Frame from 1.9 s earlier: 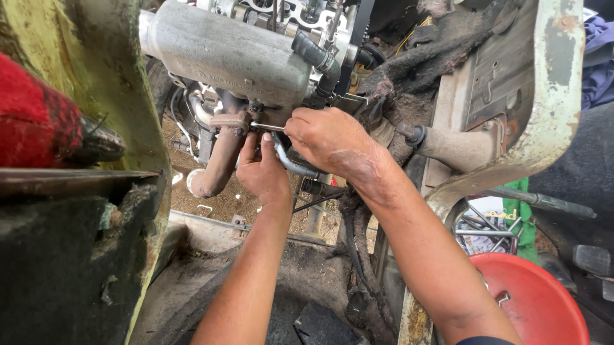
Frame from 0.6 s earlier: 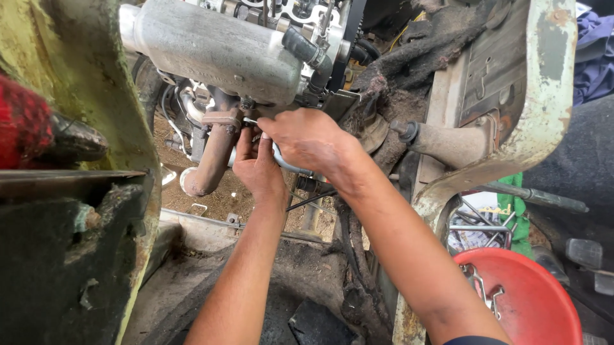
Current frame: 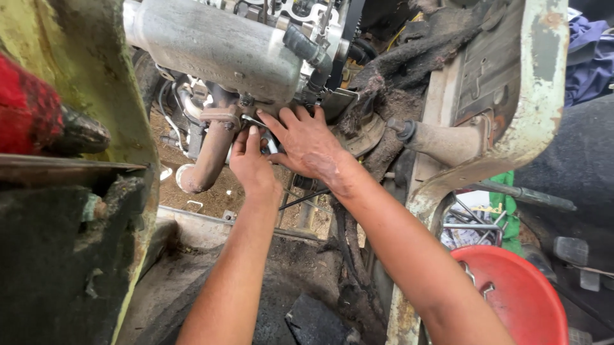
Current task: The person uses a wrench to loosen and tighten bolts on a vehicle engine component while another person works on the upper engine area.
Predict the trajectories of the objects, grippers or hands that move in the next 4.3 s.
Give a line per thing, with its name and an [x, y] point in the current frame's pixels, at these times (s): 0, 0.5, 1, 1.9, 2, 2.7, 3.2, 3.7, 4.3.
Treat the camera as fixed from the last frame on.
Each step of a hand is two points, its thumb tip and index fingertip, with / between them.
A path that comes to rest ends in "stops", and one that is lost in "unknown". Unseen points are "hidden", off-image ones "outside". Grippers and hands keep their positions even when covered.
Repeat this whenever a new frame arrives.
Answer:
silver metal wrench: [256, 122] [266, 132] [260, 123] [260, 121] [260, 121] [257, 120] [254, 122] [272, 132] [261, 120]
right hand: [273, 163]/[264, 114] [281, 145]/[274, 129] [284, 134]/[273, 122] [282, 132]/[285, 129] [286, 133]/[287, 130] [271, 137]/[263, 109] [277, 164]/[262, 112] [305, 146]/[272, 124] [292, 130]/[279, 120]

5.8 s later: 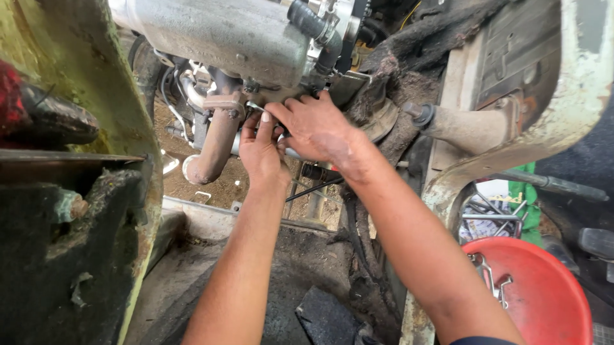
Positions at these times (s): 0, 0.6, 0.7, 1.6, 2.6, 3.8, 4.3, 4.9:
right hand: [285, 147]/[274, 105] [294, 127]/[293, 117] [292, 118]/[293, 116] [280, 124]/[282, 122] [284, 147]/[272, 116] [288, 125]/[290, 114] [275, 131]/[251, 108] [271, 154]/[258, 97]

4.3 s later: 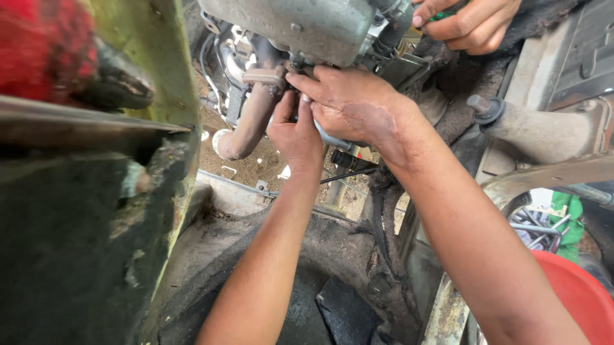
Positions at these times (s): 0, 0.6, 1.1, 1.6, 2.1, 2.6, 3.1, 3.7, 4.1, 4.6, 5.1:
silver metal wrench: [302, 83] [294, 81] [322, 102] [317, 93] [308, 87] [312, 91] [299, 79] [306, 88] [311, 94] [316, 100] [312, 90]
left hand: [305, 96]/[297, 86] [296, 94]/[300, 91] [299, 89]/[299, 89] [297, 91]/[297, 90] [307, 98]/[289, 89] [301, 92]/[285, 81] [291, 92]/[286, 81] [290, 96]/[292, 86] [301, 92]/[304, 90] [301, 96]/[303, 92] [306, 89]/[303, 91]
right hand: [316, 108]/[293, 81] [307, 133]/[301, 69] [338, 138]/[336, 108] [339, 110]/[337, 97] [336, 98]/[327, 88] [341, 108]/[330, 95] [320, 113]/[303, 87] [313, 129]/[291, 67] [308, 122]/[301, 63] [339, 126]/[347, 114] [331, 107]/[332, 97]

